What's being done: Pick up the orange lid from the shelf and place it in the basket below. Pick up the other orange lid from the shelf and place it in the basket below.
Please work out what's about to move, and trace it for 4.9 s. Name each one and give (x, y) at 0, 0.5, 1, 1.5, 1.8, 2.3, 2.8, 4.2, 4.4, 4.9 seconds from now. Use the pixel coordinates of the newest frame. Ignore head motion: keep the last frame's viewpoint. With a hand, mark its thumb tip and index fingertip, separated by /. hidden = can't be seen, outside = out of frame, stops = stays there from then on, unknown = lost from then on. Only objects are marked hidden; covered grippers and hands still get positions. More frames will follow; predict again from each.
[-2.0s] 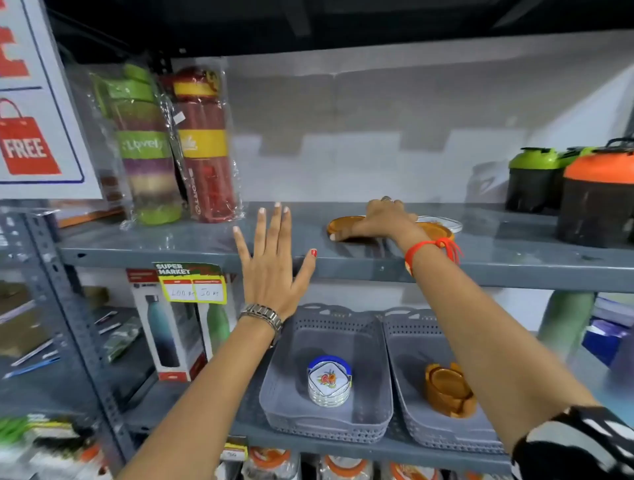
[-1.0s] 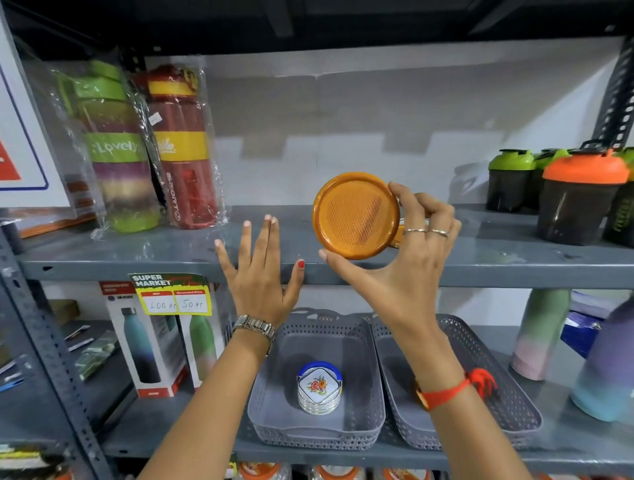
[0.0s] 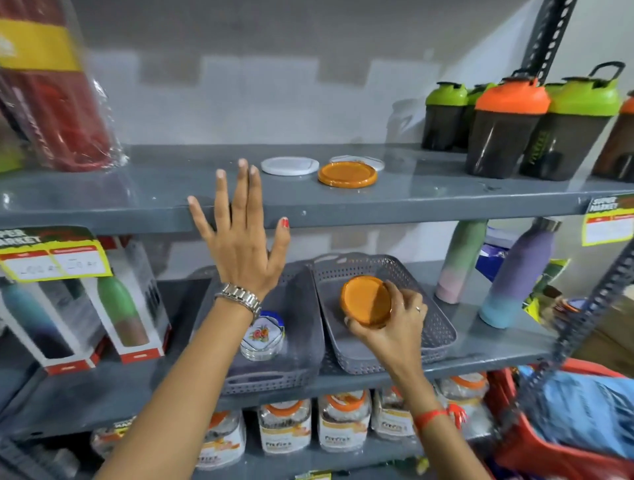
round orange lid: (366, 300) (372, 313) (370, 312) (377, 316) (377, 316) (377, 316) (377, 316) hidden hidden hidden
round orange lid: (348, 174) (348, 174) (348, 174) (348, 174) (343, 168) (350, 160) (370, 92) (379, 305) (373, 309) (371, 312)
left hand: (281, 210)/(249, 165) (281, 216)/(253, 173) (280, 218)/(252, 174) (279, 215)/(250, 173) (278, 219)/(250, 173) (279, 223)/(255, 175) (279, 223)/(258, 177) (345, 218)/(326, 175) stops
right hand: (348, 322)/(384, 282) (361, 323)/(388, 310) (370, 304)/(392, 299) (349, 173)/(376, 164) (323, 173)/(375, 161) (324, 167)/(381, 163) (324, 126)/(412, 94) (366, 311)/(398, 306) (362, 317)/(392, 313) (381, 267)/(385, 257)

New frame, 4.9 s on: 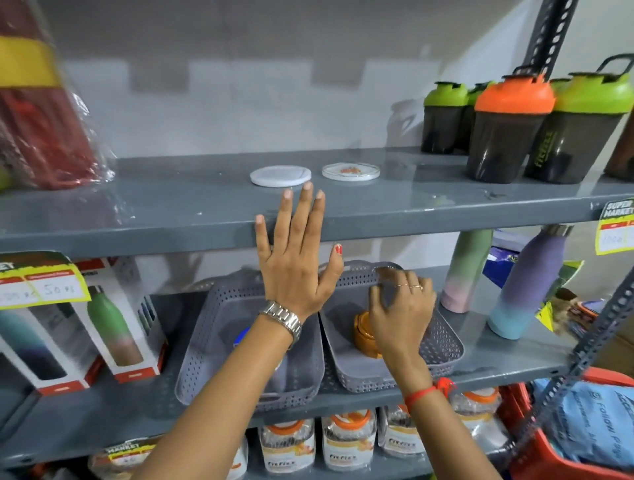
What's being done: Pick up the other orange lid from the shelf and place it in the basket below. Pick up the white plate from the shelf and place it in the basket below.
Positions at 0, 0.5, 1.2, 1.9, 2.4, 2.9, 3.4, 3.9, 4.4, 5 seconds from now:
small white floral plate: (280, 175) (276, 175) (257, 150) (216, 107) (249, 109) (271, 276) (256, 351) (253, 350) (250, 347) (258, 352)
left hand: (335, 236)/(310, 187) (216, 221)/(175, 172) (211, 226)/(180, 182) (214, 228)/(179, 186) (213, 226)/(180, 186) (214, 267)/(174, 218) (208, 273)/(166, 230) (202, 259)/(164, 216) (202, 259)/(165, 217) (239, 241)/(203, 193)
right hand: (378, 281)/(383, 270) (267, 171)/(305, 166) (231, 175)/(281, 127) (142, 172)/(275, 55) (317, 102)/(185, 115) (315, 263)/(247, 273) (273, 339)/(253, 347) (268, 359)/(259, 355) (269, 349)/(262, 346) (319, 286)/(313, 265)

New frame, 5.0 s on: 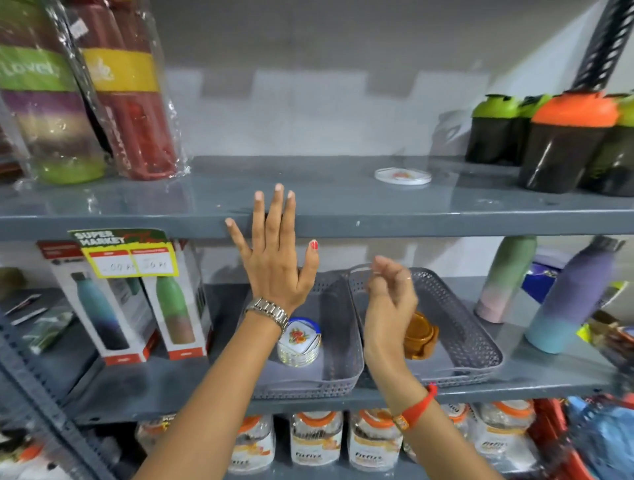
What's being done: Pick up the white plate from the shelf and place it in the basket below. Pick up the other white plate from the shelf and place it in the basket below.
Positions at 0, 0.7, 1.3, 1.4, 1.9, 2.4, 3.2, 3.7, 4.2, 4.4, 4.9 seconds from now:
small white floral plate: (402, 176) (396, 174) (405, 150) (411, 136) (444, 57) (372, 216) (295, 343) (294, 335) stops
left hand: (309, 233)/(282, 188) (366, 218)/(343, 170) (364, 218)/(340, 172) (363, 218)/(340, 173) (342, 217)/(316, 170) (312, 232)/(281, 191) (297, 235)/(278, 196) (298, 233)/(279, 195) (271, 294)/(256, 267) (261, 288)/(265, 307) (254, 303)/(281, 323)
right hand: (375, 279)/(373, 259) (377, 183)/(414, 177) (383, 168)/(430, 146) (384, 160)/(438, 123) (398, 113)/(516, 31) (351, 265)/(380, 214) (279, 356)/(316, 347) (274, 352)/(314, 317) (302, 309)/(317, 323) (288, 349)/(311, 334) (294, 359)/(305, 329)

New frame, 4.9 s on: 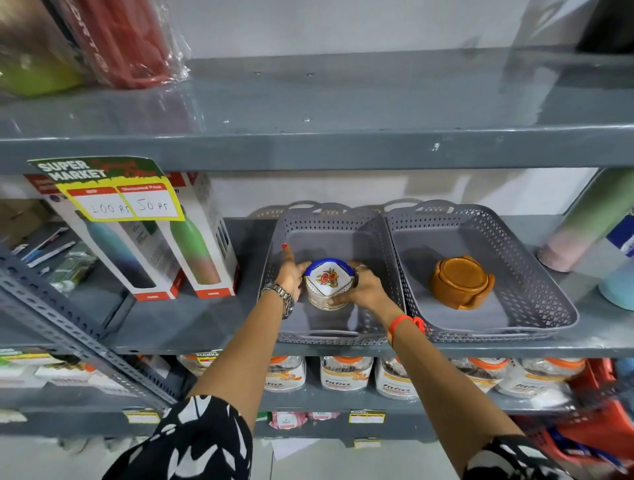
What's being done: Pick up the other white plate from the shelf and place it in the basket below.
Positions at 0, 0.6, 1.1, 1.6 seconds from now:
left hand: (282, 244)/(311, 264) (307, 239)/(307, 245) (435, 240)/(437, 273) (443, 244)/(447, 276)
right hand: (327, 305)/(338, 273) (345, 279)/(369, 245) (497, 255)/(487, 269) (495, 257)/(479, 276)

